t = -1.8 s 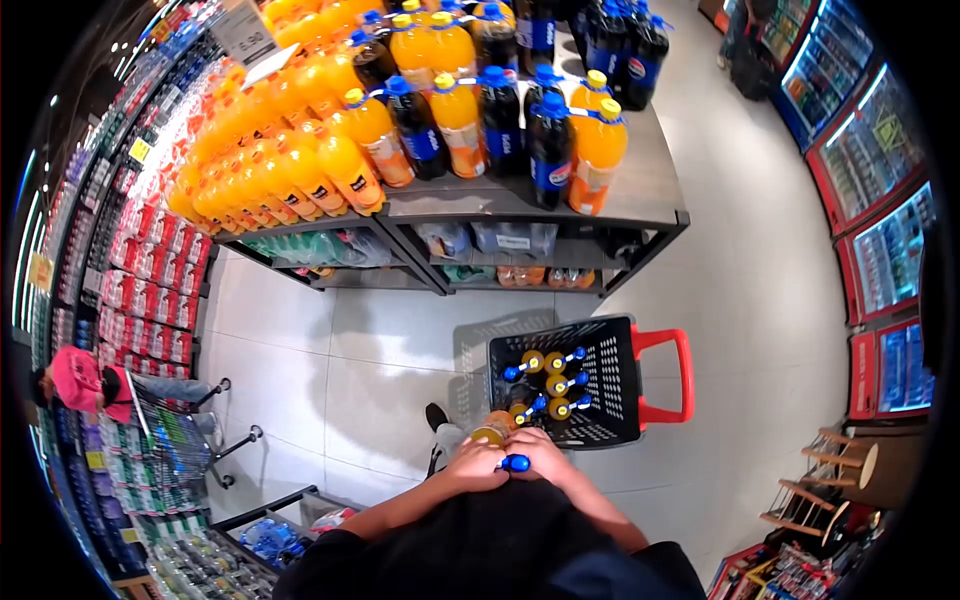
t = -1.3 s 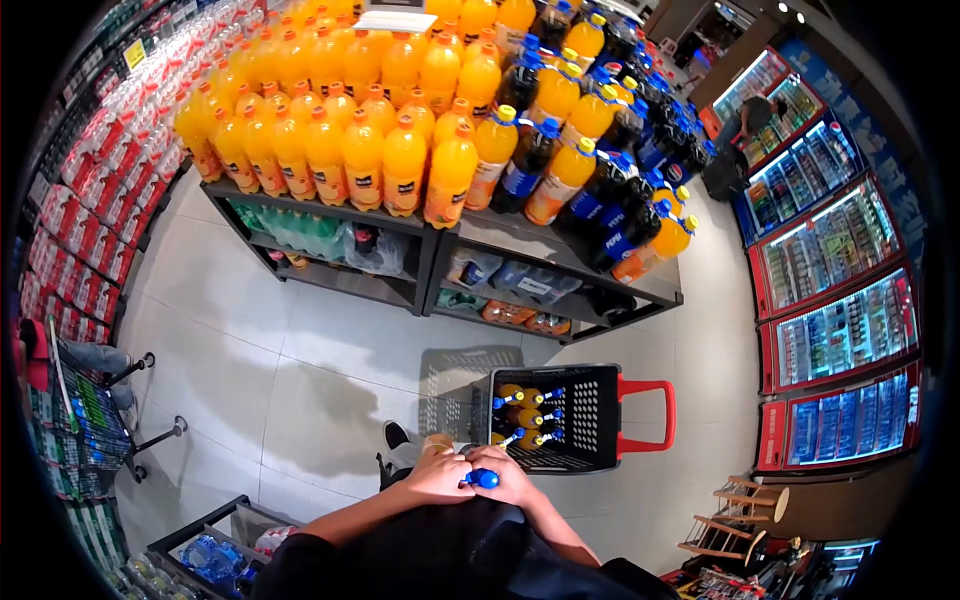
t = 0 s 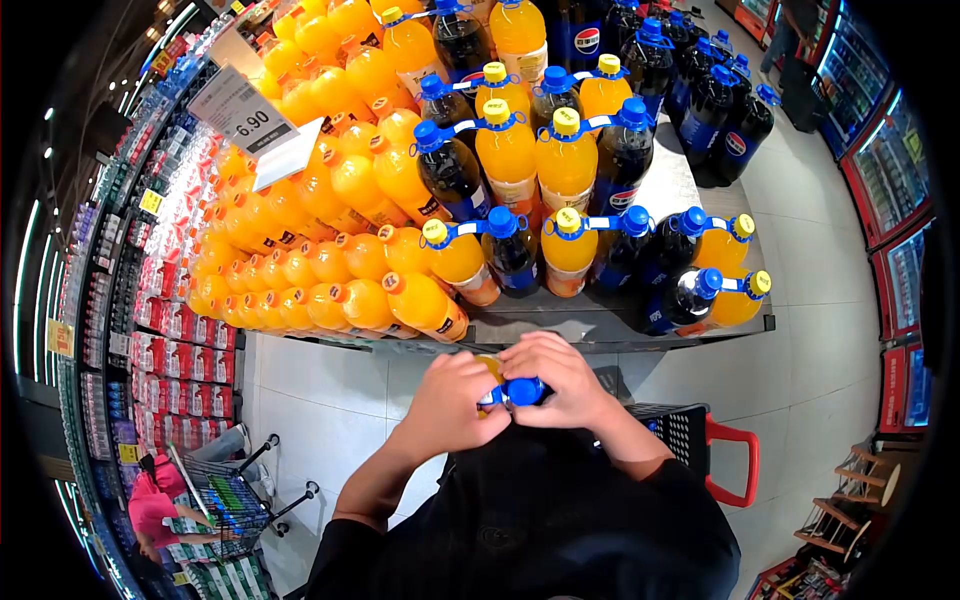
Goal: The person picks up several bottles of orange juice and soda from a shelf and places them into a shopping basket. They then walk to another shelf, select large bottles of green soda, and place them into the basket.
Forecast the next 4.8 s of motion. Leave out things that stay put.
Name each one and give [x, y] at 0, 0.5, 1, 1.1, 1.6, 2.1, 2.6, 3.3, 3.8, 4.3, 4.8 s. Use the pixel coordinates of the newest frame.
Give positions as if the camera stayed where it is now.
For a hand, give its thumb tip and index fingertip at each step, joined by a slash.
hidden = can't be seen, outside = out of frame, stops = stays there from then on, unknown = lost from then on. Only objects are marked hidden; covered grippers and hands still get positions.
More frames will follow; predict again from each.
orange juice and Pepsi twin pack: [501, 382] [500, 295] [495, 308] [493, 306] [497, 305] stops
left hand: [497, 408]/[487, 403] [500, 314]/[493, 300] [496, 384]/[486, 386] [512, 364]/[510, 365] [509, 336]/[514, 330] [473, 378]/[474, 382] [419, 400]/[419, 403] [462, 397]/[458, 395] [542, 493]/[537, 490] [575, 474]/[572, 470] [564, 484]/[557, 484]
right hand: [515, 398]/[516, 375] [513, 311]/[518, 283] [510, 290]/[510, 259] [511, 291]/[511, 257] [503, 304]/[532, 253] [505, 310]/[549, 263] [529, 472]/[536, 472] [517, 539]/[519, 539] [505, 595]/[505, 594] [595, 569]/[597, 570] [636, 515]/[633, 516]

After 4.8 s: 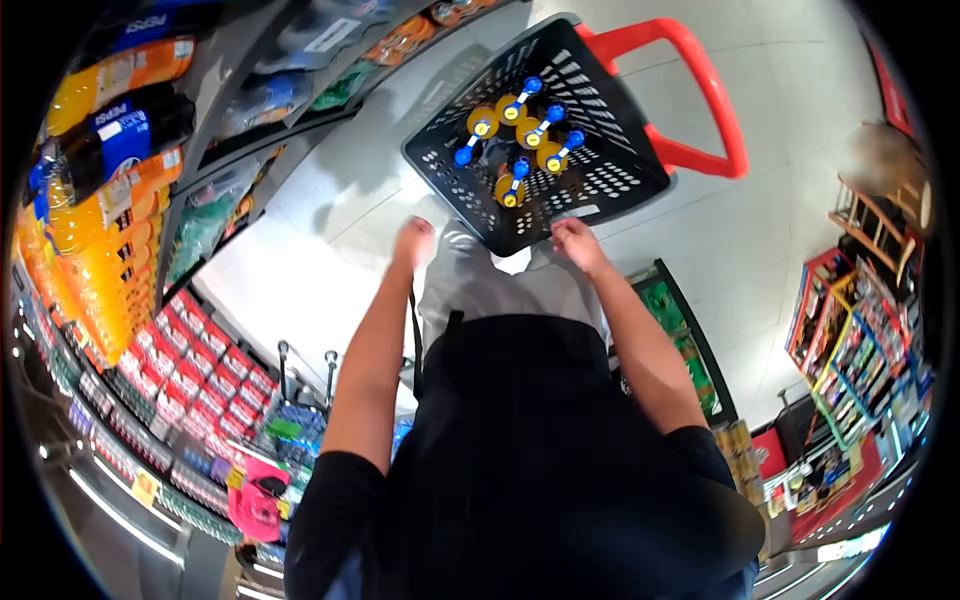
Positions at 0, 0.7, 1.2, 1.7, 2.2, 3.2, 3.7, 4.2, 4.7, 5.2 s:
orange juice and Pepsi twin pack: [513, 183] [515, 180] [513, 177] [510, 192] [515, 313] [343, 421] [278, 395] [56, 348] hidden hidden
left hand: [427, 223]/[425, 226] [512, 196]/[507, 186] [524, 208]/[517, 194] [521, 230]/[509, 218] [523, 367]/[508, 364] [366, 442]/[360, 433] [289, 397]/[292, 399] [81, 344]/[77, 337] unknown
right hand: [555, 225]/[553, 227] [529, 184]/[528, 160] [526, 186]/[515, 176] [524, 224]/[522, 203] [539, 355]/[510, 333] [365, 435]/[348, 430] [301, 397]/[281, 391] [82, 331]/[57, 322] unknown

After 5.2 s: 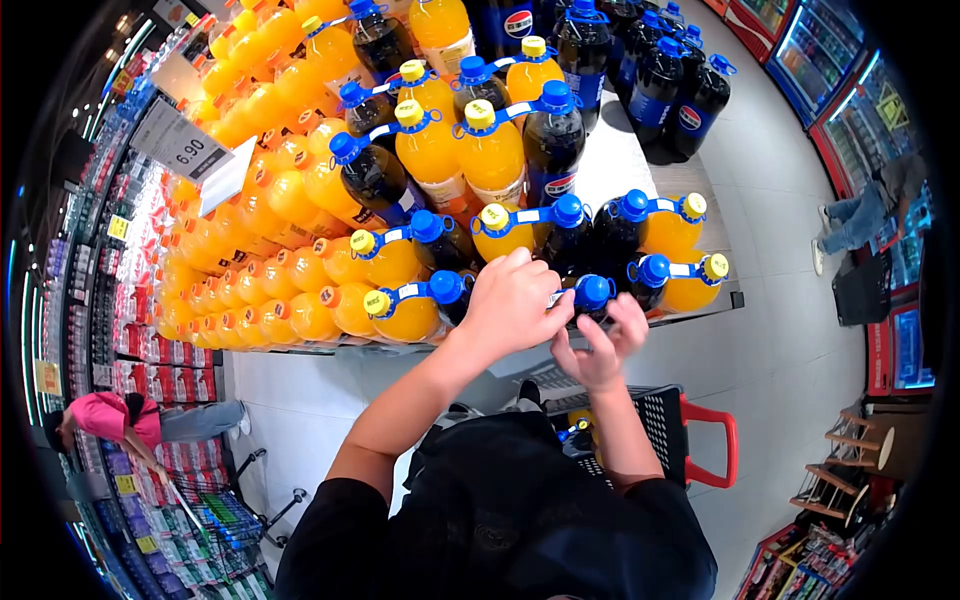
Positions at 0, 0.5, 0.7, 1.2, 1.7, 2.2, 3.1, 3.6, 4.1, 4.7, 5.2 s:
black shopping basket with red handle: [648, 430] [648, 430] [648, 430] [648, 430] [648, 430] [648, 430] [648, 430] [648, 430] [648, 430] [625, 449] [638, 453]
left hand: [566, 299]/[544, 300] [567, 288]/[546, 285] [566, 283]/[549, 277] [535, 376]/[541, 358] [387, 476]/[387, 485] [383, 430]/[383, 428] [480, 508]/[476, 498] [597, 544]/[592, 538] [714, 456]/[713, 461] [730, 433]/[719, 428] [733, 439]/[722, 433]
right hand: [565, 326]/[581, 321] [523, 347]/[524, 340] [527, 333]/[531, 323] [521, 337]/[527, 335] [575, 429]/[583, 423] [503, 430]/[507, 431] [529, 580]/[527, 578] outside [631, 599]/[625, 598] [707, 539]/[707, 537] [769, 498]/[765, 497]

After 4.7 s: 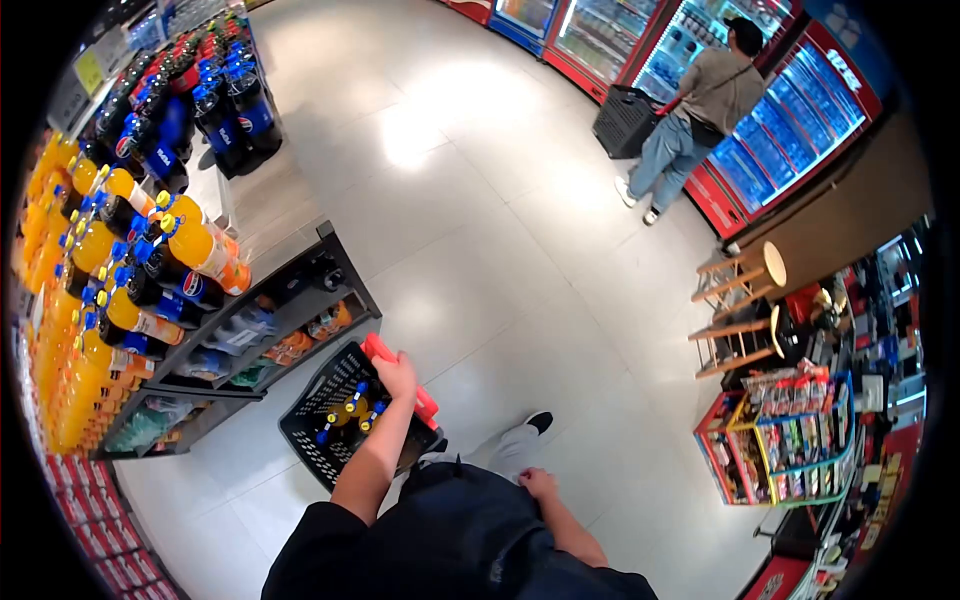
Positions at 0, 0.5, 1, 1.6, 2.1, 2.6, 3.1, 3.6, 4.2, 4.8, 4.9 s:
black shopping basket with red handle: [353, 420] [359, 420] [359, 415] [361, 423] [379, 401] [425, 341] [453, 314] stops
left hand: [398, 353]/[386, 355] [397, 357]/[380, 357] [397, 355]/[385, 363] [387, 369]/[385, 383] [438, 310]/[433, 323] [485, 235]/[489, 247] [524, 205]/[517, 216] [660, 321]/[664, 323] [604, 282]/[600, 289] [657, 352]/[656, 352] [668, 365]/[669, 361]
right hand: [523, 479]/[527, 476] [595, 397]/[592, 398] [612, 398]/[611, 403] [585, 276]/[588, 280] [521, 187]/[523, 191] [526, 155]/[528, 158] [504, 164]/[504, 165] [548, 212]/[542, 212] [542, 234]/[539, 235] [555, 256]/[555, 254] [564, 282]/[558, 278]

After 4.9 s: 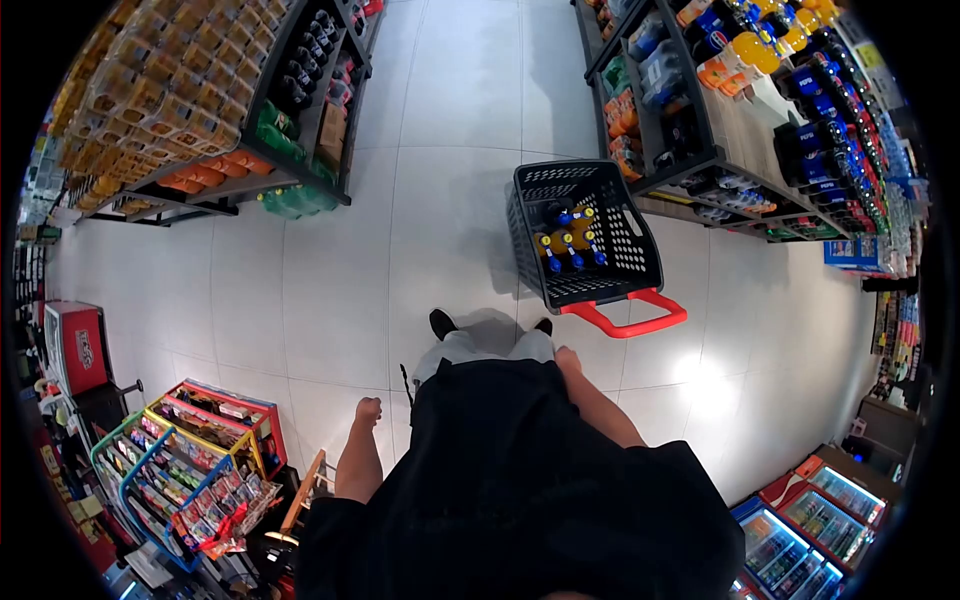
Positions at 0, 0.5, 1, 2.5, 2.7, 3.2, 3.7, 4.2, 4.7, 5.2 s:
orange juice and Pepsi twin pack: [573, 219] [573, 219] [573, 219] [573, 219] [573, 219] [578, 223] [590, 208] [624, 149] [569, 105] [538, 152]
left hand: [380, 400]/[382, 406] [434, 316]/[435, 314] [397, 225]/[392, 235] [576, 198]/[574, 198] [592, 208]/[597, 214] [578, 218]/[577, 220] [589, 196]/[588, 197] [619, 119]/[624, 118] [547, 78]/[552, 81] [503, 128]/[513, 133]
right hand: [551, 352]/[557, 353] [516, 286]/[518, 288] [548, 230]/[547, 235] [582, 226]/[583, 231] [551, 211]/[551, 218] [565, 210]/[568, 223] [573, 190]/[587, 208] [605, 128]/[620, 131] [536, 83]/[552, 84] [503, 126]/[521, 134]

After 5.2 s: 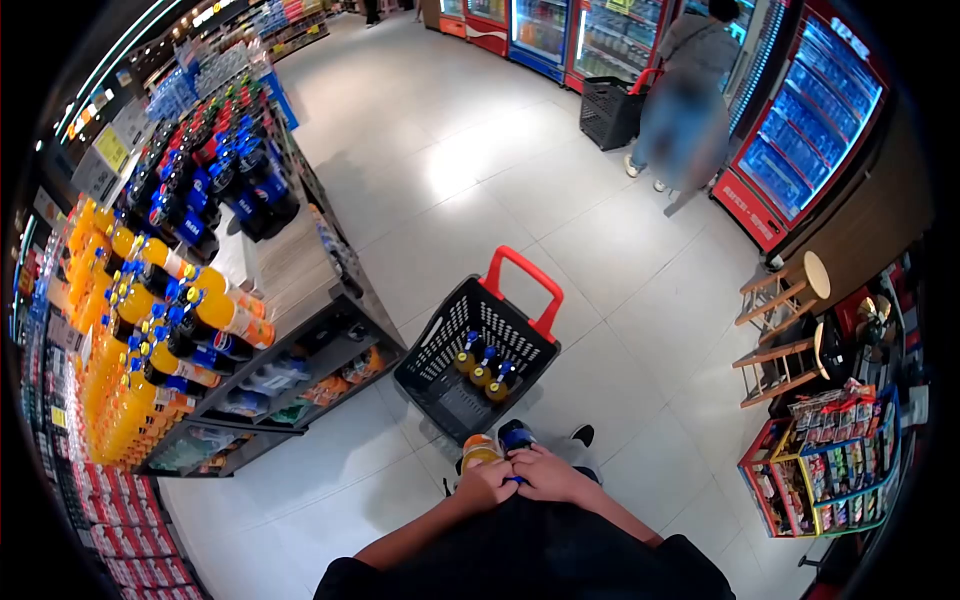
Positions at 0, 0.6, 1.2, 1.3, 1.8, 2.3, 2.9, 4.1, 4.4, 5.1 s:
orange juice and Pepsi twin pack: [498, 450] [686, 383] [690, 256] [675, 236] [614, 174] [582, 133] [478, 128] [339, 118] [289, 133] [236, 199]
left hand: [515, 486]/[510, 477] [683, 411]/[677, 405] [698, 275]/[692, 275] [688, 255]/[681, 256] [635, 177]/[628, 183] [603, 132]/[597, 138] [500, 118]/[498, 127] [340, 109]/[341, 113] [288, 121]/[290, 127] [228, 190]/[231, 197]
right hand: [519, 487]/[510, 472] [683, 414]/[682, 403] [696, 281]/[694, 278] [686, 261]/[684, 259] [634, 184]/[627, 185] [603, 135]/[596, 139] [500, 120]/[495, 125] [348, 111]/[337, 115] [297, 124]/[284, 125] [237, 193]/[228, 192]

